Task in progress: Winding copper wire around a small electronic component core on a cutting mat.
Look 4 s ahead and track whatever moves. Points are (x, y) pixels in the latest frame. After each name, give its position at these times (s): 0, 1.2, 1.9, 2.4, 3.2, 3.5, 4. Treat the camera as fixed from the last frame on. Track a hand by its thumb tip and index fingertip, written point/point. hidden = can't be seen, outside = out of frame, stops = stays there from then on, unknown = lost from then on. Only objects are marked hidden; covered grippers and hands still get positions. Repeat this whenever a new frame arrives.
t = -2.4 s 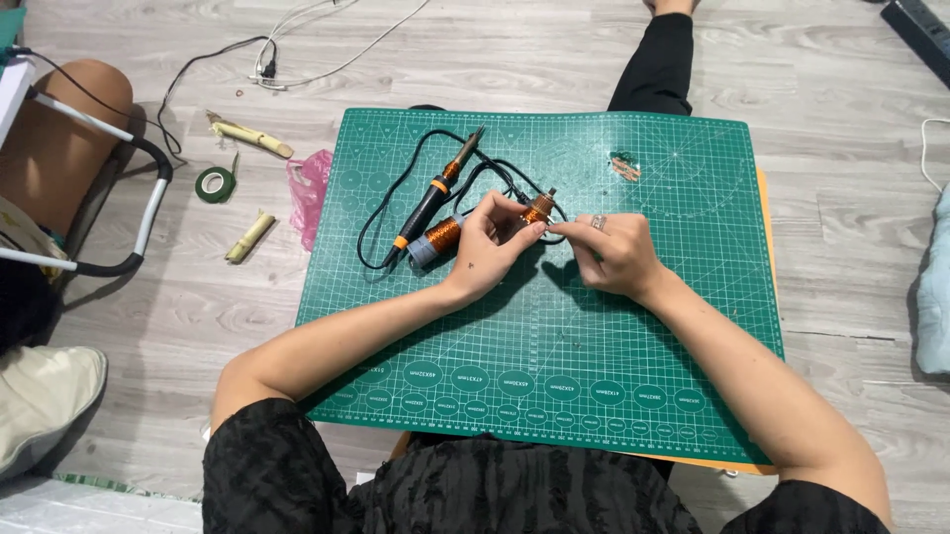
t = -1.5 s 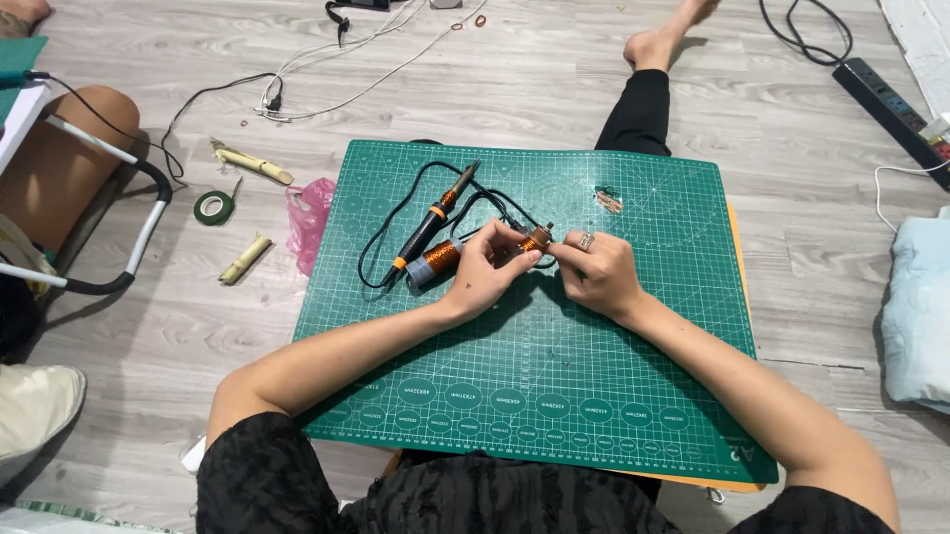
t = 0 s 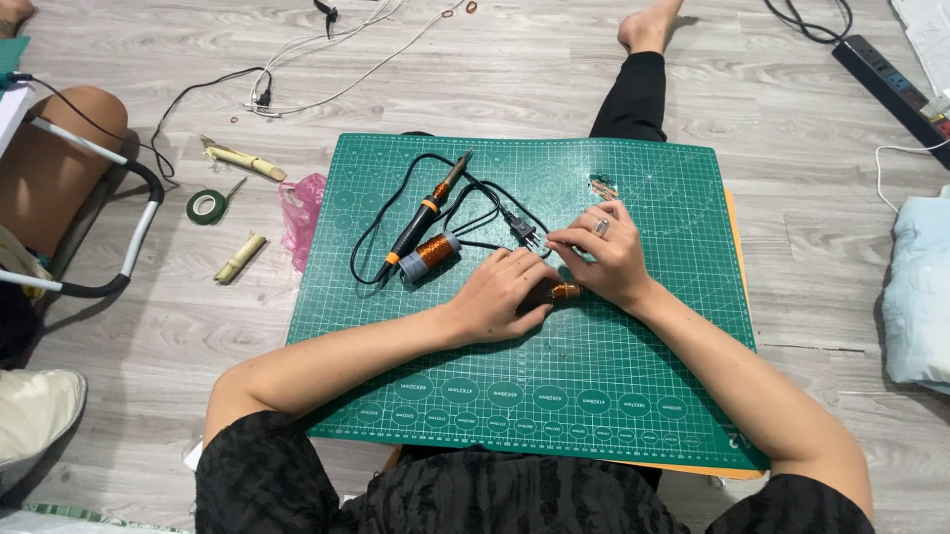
dark cylindrical core with copper winding: (551, 294) (535, 273) (538, 271) (541, 270) stops
left hand: (548, 303)/(558, 276) (547, 287)/(545, 259) stops

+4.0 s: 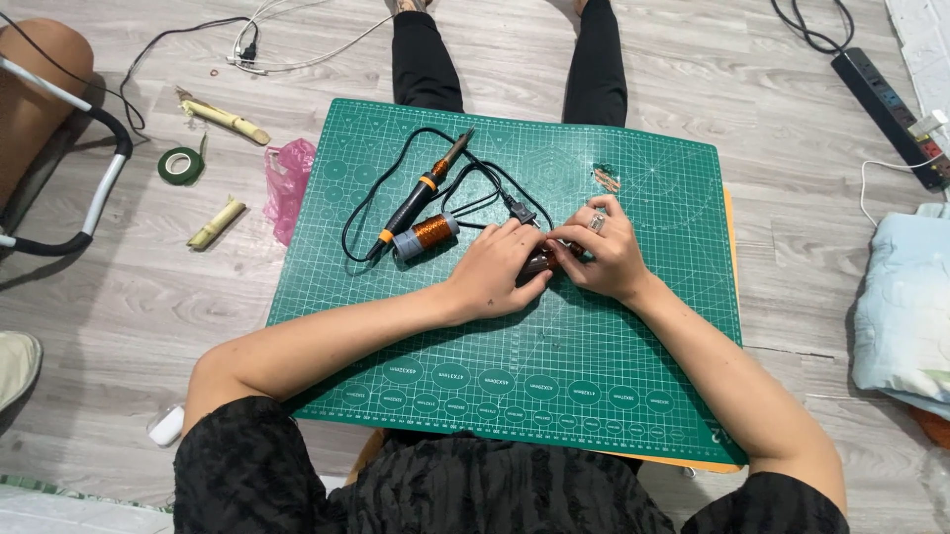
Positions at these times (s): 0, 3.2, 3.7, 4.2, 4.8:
dark cylindrical core with copper winding: (543, 258) (534, 239) (529, 238) (536, 239) (534, 233)
small copper wire spool: hidden (554, 244) (554, 244) (576, 253) (595, 252)
left hand: (547, 274)/(546, 247) (541, 247)/(537, 229) stops
right hand: (553, 235)/(554, 238) (888, 470)/(889, 459) (549, 259)/(553, 231) (556, 245)/(559, 241) (582, 242)/(565, 234)

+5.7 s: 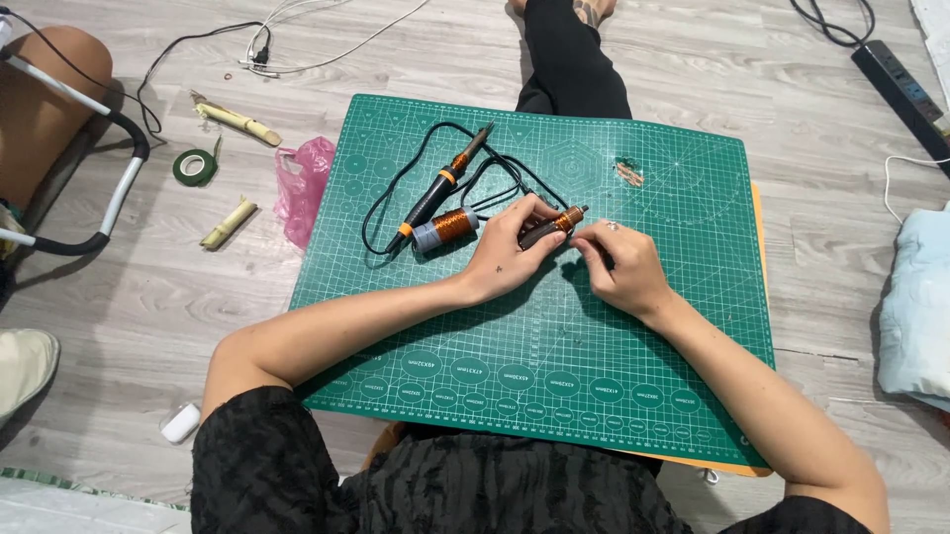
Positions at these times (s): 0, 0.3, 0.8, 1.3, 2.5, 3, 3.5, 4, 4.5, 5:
dark cylindrical core with copper winding: (555, 225) (553, 218) (547, 212) (540, 203) (546, 211) (547, 207) (544, 203) stops
small copper wire spool: (605, 253) (604, 258) (596, 247) (589, 236) (591, 252) (585, 264) (592, 252) (623, 210) (633, 225) (642, 239)
left hand: (562, 234)/(558, 216) (560, 226)/(555, 210) (545, 210)/(556, 198) (544, 208)/(552, 203) (548, 213)/(557, 209) (548, 211)/(558, 210) (545, 207)/(555, 207) stops
right hand: (578, 237)/(574, 245) (586, 240)/(574, 241) (580, 241)/(575, 254) (575, 233)/(573, 228) (570, 253)/(574, 244) (566, 260)/(559, 255) (574, 250)/(575, 234) (601, 213)/(615, 201) (645, 207)/(625, 212) (644, 232)/(621, 228)

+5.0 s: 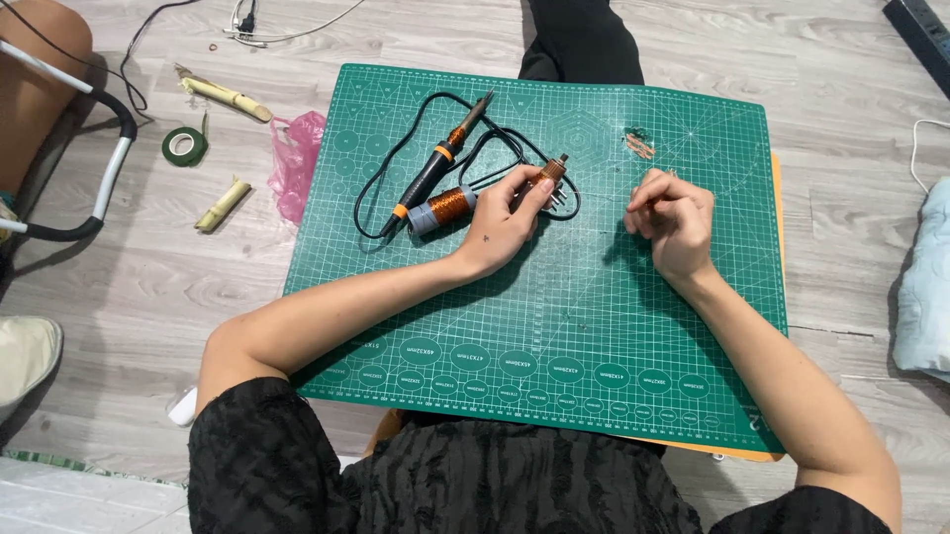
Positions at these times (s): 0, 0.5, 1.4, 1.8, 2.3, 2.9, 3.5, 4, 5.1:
small copper wire spool: (655, 217) (659, 217) (684, 176) (695, 158) (713, 167) (714, 162) hidden hidden hidden
right hand: (656, 209)/(632, 205) (645, 218)/(620, 199) (650, 168)/(642, 155) (719, 141)/(688, 141) (740, 145)/(714, 142) (691, 151)/(709, 151) (705, 139)/(717, 126) (702, 139)/(712, 143) (595, 223)/(602, 224)

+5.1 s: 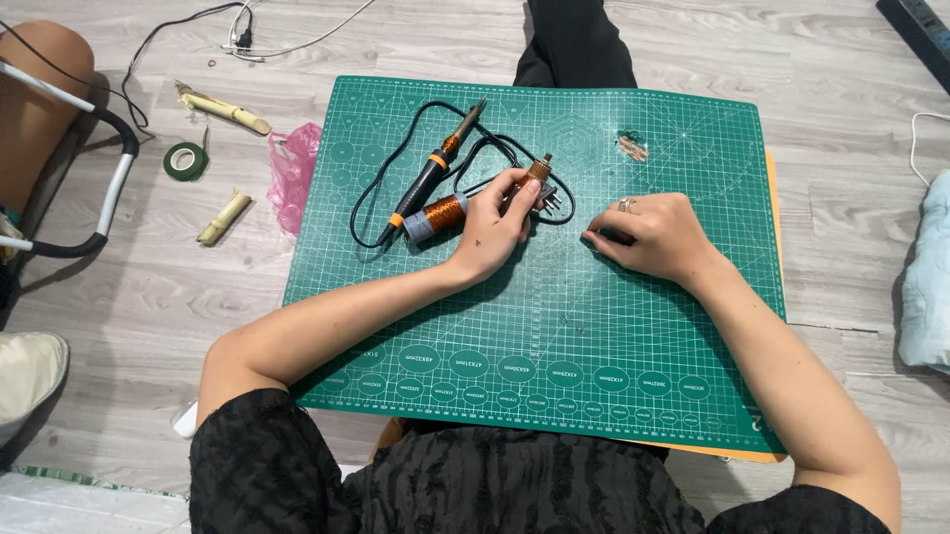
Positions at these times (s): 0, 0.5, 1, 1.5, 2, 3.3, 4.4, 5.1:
dark cylindrical core with copper winding: (531, 177) (531, 178) (533, 178) (534, 180) (535, 181) (540, 198) (573, 264) (565, 232)
left hand: (533, 182)/(545, 182) (532, 183)/(546, 184) (534, 183)/(546, 183) (535, 184)/(546, 185) (535, 186)/(547, 184) (558, 209)/(549, 181) (579, 282)/(577, 238) (579, 255)/(569, 223)
right hand: (590, 226)/(597, 227) (593, 211)/(604, 219) (571, 227)/(578, 215) (568, 229)/(571, 224) (575, 225)/(567, 219) (589, 229)/(567, 222) (587, 228)/(586, 227) (591, 229)/(595, 236)

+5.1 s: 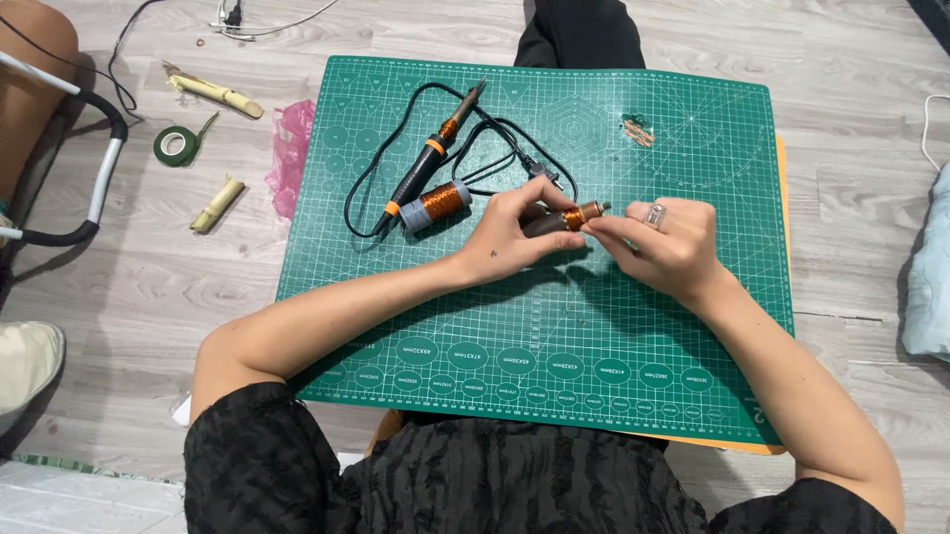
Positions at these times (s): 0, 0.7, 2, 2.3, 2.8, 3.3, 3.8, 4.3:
dark cylindrical core with copper winding: (567, 220) (567, 229) (561, 209) (562, 212) (569, 236) (573, 255) stops
left hand: (582, 243)/(572, 209) (578, 244)/(573, 218) (576, 220)/(575, 187) (574, 218)/(575, 192) (582, 245)/(587, 222) (584, 269)/(591, 236) (586, 265)/(590, 238) (588, 274)/(588, 245)

